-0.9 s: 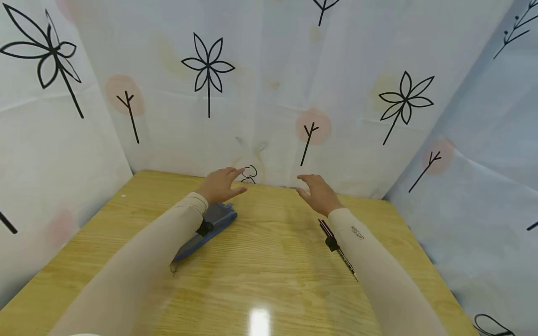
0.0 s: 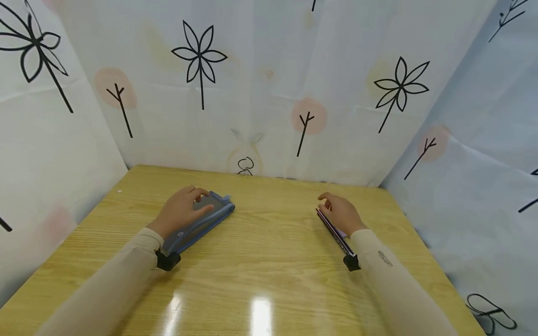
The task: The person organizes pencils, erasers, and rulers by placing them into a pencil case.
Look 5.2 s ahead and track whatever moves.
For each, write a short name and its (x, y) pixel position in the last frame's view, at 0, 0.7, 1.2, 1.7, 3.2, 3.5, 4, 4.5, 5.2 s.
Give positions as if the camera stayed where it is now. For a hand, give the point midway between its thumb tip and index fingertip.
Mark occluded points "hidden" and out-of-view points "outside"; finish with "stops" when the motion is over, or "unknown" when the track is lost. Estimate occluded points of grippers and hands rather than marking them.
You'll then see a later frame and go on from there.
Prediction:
blue mesh pencil case: (198, 222) (195, 221) (196, 221) (196, 221) (201, 224) (202, 224) (207, 223) (212, 224) (220, 223)
black striped pencil: (335, 235) (335, 235) (335, 235) (334, 235) (322, 235) (317, 234) (311, 231) (306, 231) (300, 232)
left hand: (209, 203) (204, 219) (204, 224) (204, 225) (204, 218) (205, 218) (210, 216) (215, 216) (220, 216)
right hand: (318, 203) (328, 233) (329, 235) (329, 235) (319, 229) (314, 228) (310, 226) (305, 224) (298, 226)

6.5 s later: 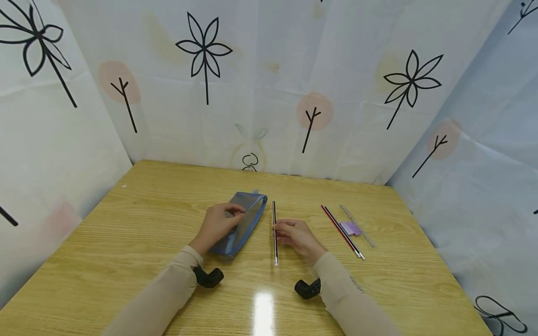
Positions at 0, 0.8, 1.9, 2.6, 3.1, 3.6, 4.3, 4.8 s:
black striped pencil: (275, 232) (262, 231) hidden hidden hidden hidden hidden hidden
left hand: (243, 215) (247, 218) (252, 220) (251, 219) stops
right hand: (273, 226) (260, 224) (253, 220) (273, 219) (327, 217) (334, 223) (331, 225) (330, 225)

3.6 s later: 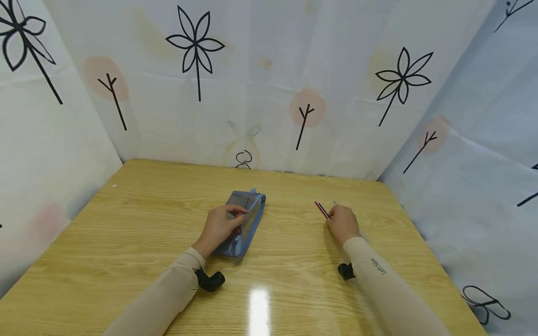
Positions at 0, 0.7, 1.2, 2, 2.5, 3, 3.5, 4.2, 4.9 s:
red pencil: (334, 227) (333, 227) (330, 228) (319, 228) (310, 227) (296, 229) (286, 229) (276, 228) (265, 228)
right hand: (328, 219) (325, 222) (324, 221) (314, 219) (305, 218) (294, 219) (284, 219) (275, 220) (264, 222)

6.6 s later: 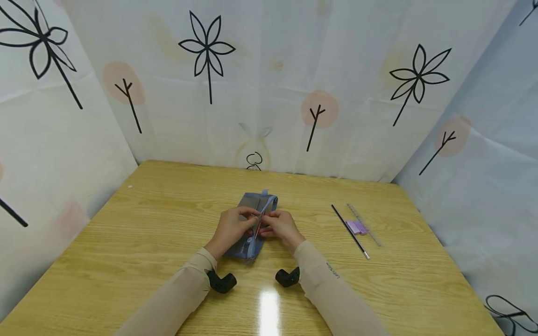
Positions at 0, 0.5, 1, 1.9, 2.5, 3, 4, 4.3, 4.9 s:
dark blue pencil: (351, 231) (351, 231) (351, 231) (351, 231) (348, 230) (347, 230) (345, 230) (344, 230) (338, 225)
right hand: (262, 217) (257, 221) (266, 219) (346, 223) (344, 227) (346, 228) (341, 230) (340, 231) (335, 221)

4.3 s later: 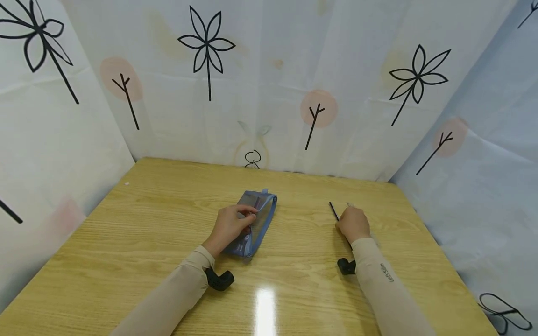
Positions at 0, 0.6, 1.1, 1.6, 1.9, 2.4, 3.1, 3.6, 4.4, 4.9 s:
dark blue pencil: (343, 229) (337, 224) (326, 223) (321, 224) (317, 224) (307, 226) (291, 227) (283, 228) (268, 229) (261, 230)
right hand: (338, 229) (333, 219) (325, 217) (320, 218) (317, 218) (306, 220) (290, 219) (281, 222) (266, 219) (261, 218)

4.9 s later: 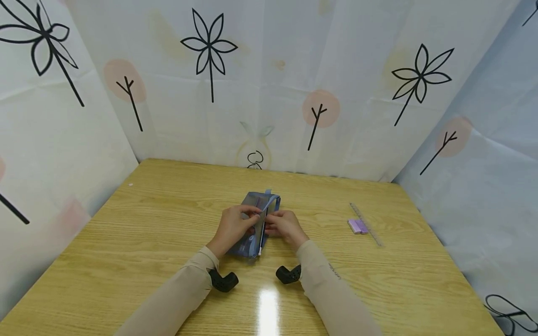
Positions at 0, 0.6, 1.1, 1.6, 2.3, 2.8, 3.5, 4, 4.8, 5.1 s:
right hand: (263, 219) (261, 217) (258, 218) (257, 218) (309, 212) (364, 214) (366, 222) (369, 222) (366, 222) (364, 225)

